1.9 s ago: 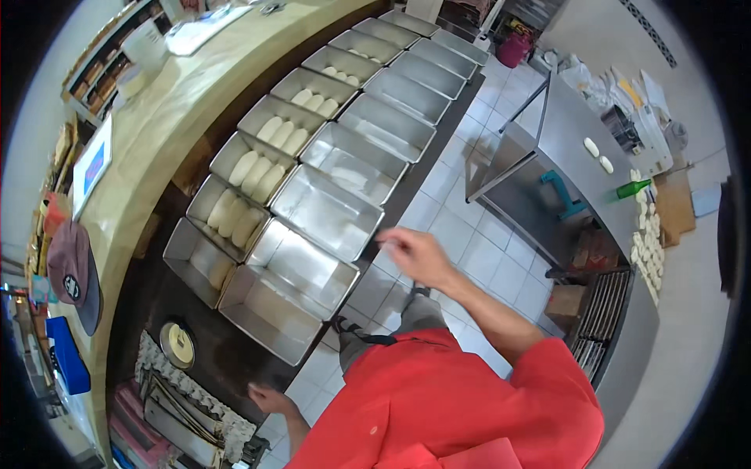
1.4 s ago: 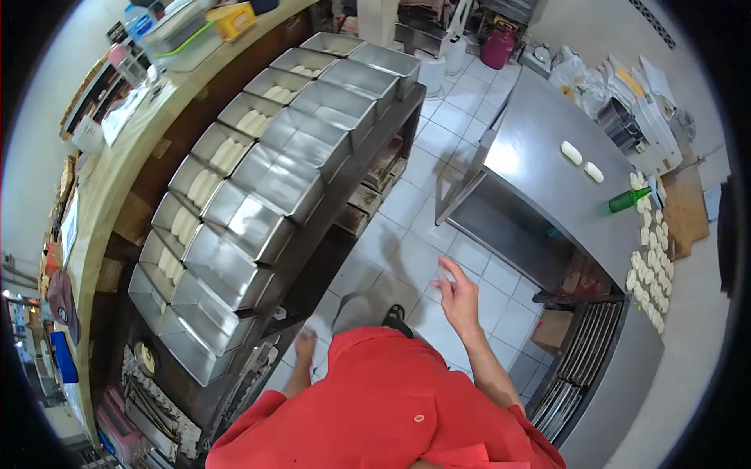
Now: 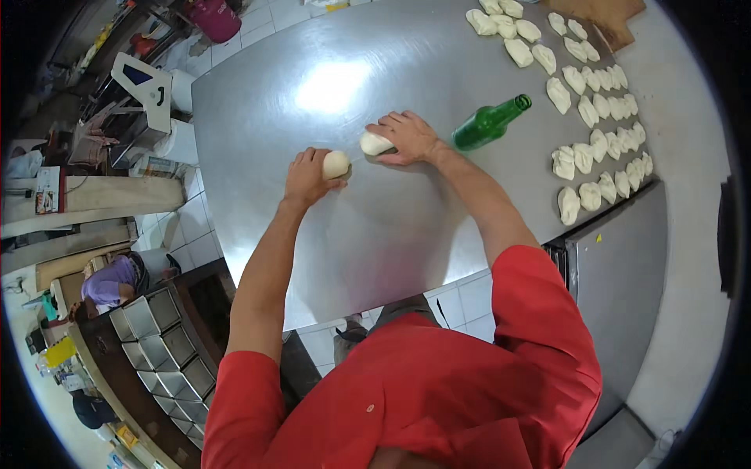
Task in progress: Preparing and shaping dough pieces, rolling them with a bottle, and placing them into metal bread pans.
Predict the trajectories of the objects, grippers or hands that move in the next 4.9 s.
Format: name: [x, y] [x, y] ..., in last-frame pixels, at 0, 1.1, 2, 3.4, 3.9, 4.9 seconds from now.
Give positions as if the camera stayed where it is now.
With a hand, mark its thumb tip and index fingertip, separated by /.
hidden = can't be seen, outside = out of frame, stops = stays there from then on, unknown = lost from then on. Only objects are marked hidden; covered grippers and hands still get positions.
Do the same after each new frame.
rolled dough log: [336, 164] [321, 468] [401, 447] outside outside [262, 466]
rolled dough log: [375, 143] [319, 350] outside [248, 448] outside outside
left hand: [337, 179]/[327, 149] [322, 434]/[320, 422] [410, 435]/[411, 424] outside outside outside
right hand: [384, 153]/[374, 122] [293, 344]/[304, 352] outside [256, 454]/[247, 446] outside [263, 453]/[258, 449]

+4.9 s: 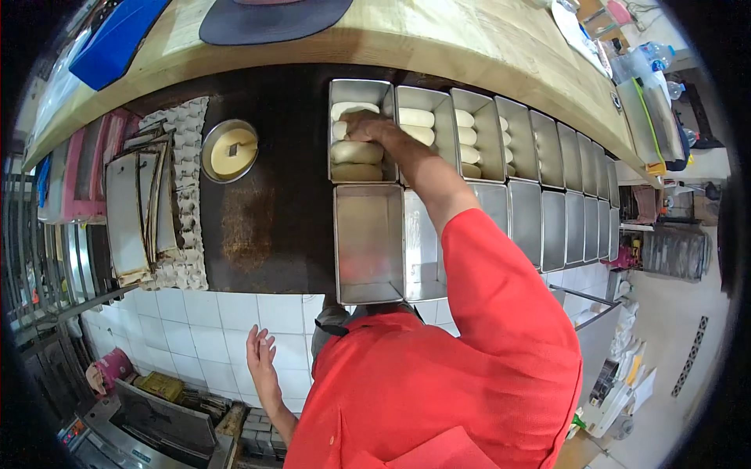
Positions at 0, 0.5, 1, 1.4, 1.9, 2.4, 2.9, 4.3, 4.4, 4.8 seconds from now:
pale dough piece: hidden hidden hidden hidden hidden [563, 428] [563, 428] [567, 388] [594, 388] [587, 368]
left hand: [262, 339]/[256, 326] [264, 328]/[259, 315] [274, 348]/[265, 334] [326, 353]/[318, 340] [372, 339]/[371, 336] [524, 334]/[526, 325] [548, 392]/[556, 388] [569, 317]/[569, 303] stops
right hand: [348, 138]/[346, 125] [347, 129]/[351, 122] [329, 141]/[335, 128] [380, 171]/[368, 143] [472, 364]/[469, 354] [520, 422]/[521, 420] [556, 411]/[554, 422] [555, 390]/[560, 387] [585, 389]/[588, 389] [572, 374]/[580, 372]

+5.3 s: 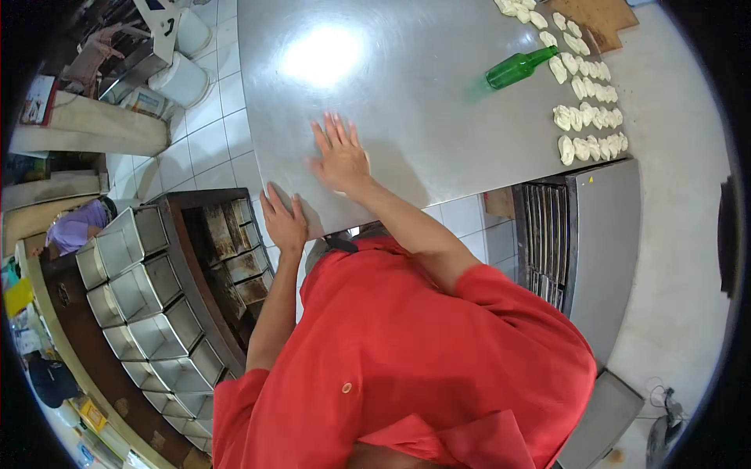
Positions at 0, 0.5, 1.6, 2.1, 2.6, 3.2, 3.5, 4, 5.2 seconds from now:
green glass bottle: [516, 69] [516, 69] [349, 150] [337, 122] [369, 213] [333, 101] [349, 135] [360, 212] [331, 98]
pale dough piece: [356, 164] [334, 172] [344, 157] stops
left hand: [295, 199]/[269, 186] [342, 207]/[342, 180] [318, 150]/[309, 147] [301, 102]/[308, 106] [348, 231]/[349, 224] [294, 75]/[298, 93] [318, 118]/[317, 131] [334, 237]/[334, 234] [297, 76]/[297, 92]
right hand: [310, 156]/[316, 122] [343, 94]/[344, 70] [361, 168]/[367, 133] [345, 107]/[384, 128] [373, 223]/[378, 191] [337, 69]/[359, 100] [347, 118]/[380, 129] [364, 218]/[366, 192] [343, 83]/[376, 100]

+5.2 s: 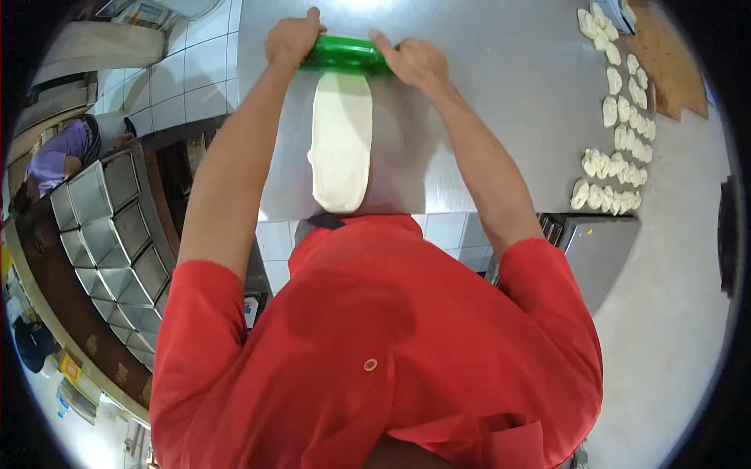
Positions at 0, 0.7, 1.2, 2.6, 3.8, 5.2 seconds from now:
green glass bottle: [349, 55] [349, 181] [353, 77] [355, 29] [347, 69] [241, 173]
pale dough piece: [586, 23] [586, 23] [586, 23] [586, 23] [573, 2] [429, 211]
left hand: [314, 18]/[311, 35] [325, 192]/[324, 184] [322, 53]/[324, 47] [393, 35]/[369, 31] [383, 74]/[352, 51] [282, 181]/[268, 170]
right hand: [368, 42]/[402, 68] [360, 191]/[381, 161] [362, 44]/[370, 43] [519, 106]/[543, 111] outside/[555, 0] [397, 182]/[417, 152]

